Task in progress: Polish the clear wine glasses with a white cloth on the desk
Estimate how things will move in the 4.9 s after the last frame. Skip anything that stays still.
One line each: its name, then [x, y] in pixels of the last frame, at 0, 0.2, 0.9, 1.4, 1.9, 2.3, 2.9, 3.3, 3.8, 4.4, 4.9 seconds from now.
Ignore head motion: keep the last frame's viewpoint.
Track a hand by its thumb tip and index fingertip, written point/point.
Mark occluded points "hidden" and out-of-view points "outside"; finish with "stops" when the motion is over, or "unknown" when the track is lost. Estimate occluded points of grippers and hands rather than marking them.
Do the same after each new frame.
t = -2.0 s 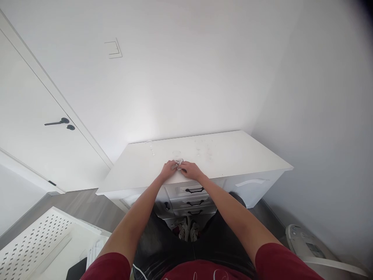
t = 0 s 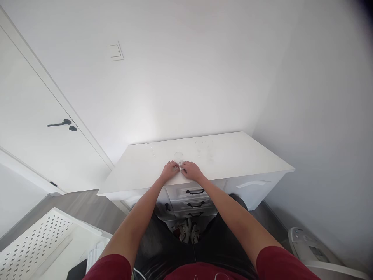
clear wine glass: [179, 158] [178, 158] [177, 158] [177, 158] [176, 159] [176, 159] [175, 161] [176, 168] [174, 171] [180, 173] [181, 174]
left hand: [179, 169]/[178, 169] [179, 169]/[179, 169] [178, 170]/[179, 168] [178, 169]/[180, 168] [178, 169]/[179, 168] [177, 169]/[179, 168] [179, 168]/[178, 170] [178, 169]/[181, 168] [181, 170]/[182, 168] [181, 173]/[186, 170] [181, 169]/[185, 169]
right hand: [184, 171]/[182, 171] [184, 172]/[181, 173] [185, 169]/[181, 167] [185, 170]/[181, 169] [185, 169]/[183, 170] [185, 170]/[183, 171] [185, 169]/[182, 169] [186, 167]/[183, 167] [186, 167]/[183, 164] [188, 163]/[184, 160] [186, 163]/[184, 162]

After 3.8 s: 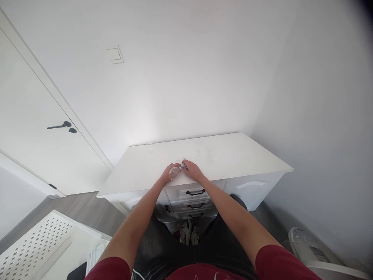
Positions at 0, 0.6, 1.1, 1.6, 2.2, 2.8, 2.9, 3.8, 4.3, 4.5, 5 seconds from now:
clear wine glass: [174, 172] [180, 174] stops

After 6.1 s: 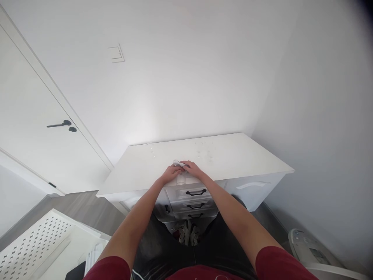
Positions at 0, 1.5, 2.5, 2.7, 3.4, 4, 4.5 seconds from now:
white cloth: [180, 164] [181, 166] [181, 168] [180, 168] [189, 168] [197, 166] [205, 168]
clear wine glass: [181, 176] [174, 169] [176, 158] [176, 158] [188, 157] [196, 155] [204, 157]
right hand: [185, 166]/[181, 164] [183, 168]/[179, 162] [185, 173]/[179, 170] [184, 174]/[177, 170] [189, 173]/[186, 166] [197, 170]/[194, 165] [204, 172]/[201, 168]

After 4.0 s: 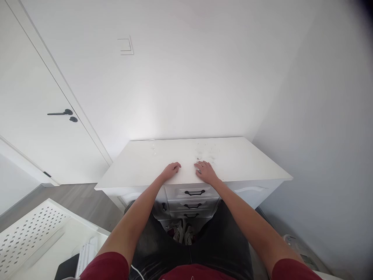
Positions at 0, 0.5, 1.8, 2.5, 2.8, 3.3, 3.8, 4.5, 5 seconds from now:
white cloth: [198, 166] [205, 169] [206, 166] stops
clear wine glass: [198, 156] [205, 158] [207, 156] stops
left hand: [178, 167]/[181, 169] [178, 167]/[181, 169] [179, 168]/[181, 170] [179, 168]/[181, 170] [177, 166]/[180, 168] [148, 167]/[144, 165] [157, 161]/[138, 161] [160, 156]/[149, 153] [162, 156]/[155, 152]
right hand: [198, 171]/[195, 165] [205, 173]/[202, 169] [206, 169]/[203, 164] stops

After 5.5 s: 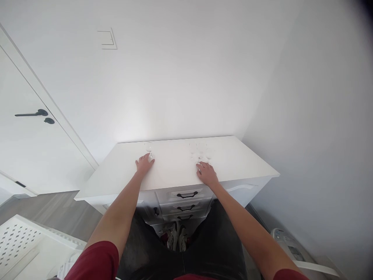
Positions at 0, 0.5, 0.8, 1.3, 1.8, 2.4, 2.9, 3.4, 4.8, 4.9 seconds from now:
white cloth: [199, 167] [199, 168] [200, 168] [199, 170] [191, 173] [181, 164] [174, 165] [174, 166] stops
clear wine glass: [149, 150] [153, 154] [156, 157] [163, 161] [169, 170] stops
left hand: [153, 160]/[150, 155] [157, 163]/[156, 162] [159, 167]/[159, 165] [161, 167]/[163, 167] [165, 170]/[164, 172] [164, 167]/[162, 170] stops
right hand: [200, 170]/[197, 165] [200, 170]/[197, 165] [200, 170]/[197, 165] [199, 172]/[198, 166] [190, 171]/[191, 170] [182, 165]/[180, 162] [178, 169]/[173, 164] [179, 166]/[176, 163] [177, 172]/[171, 166] [178, 171]/[174, 167]

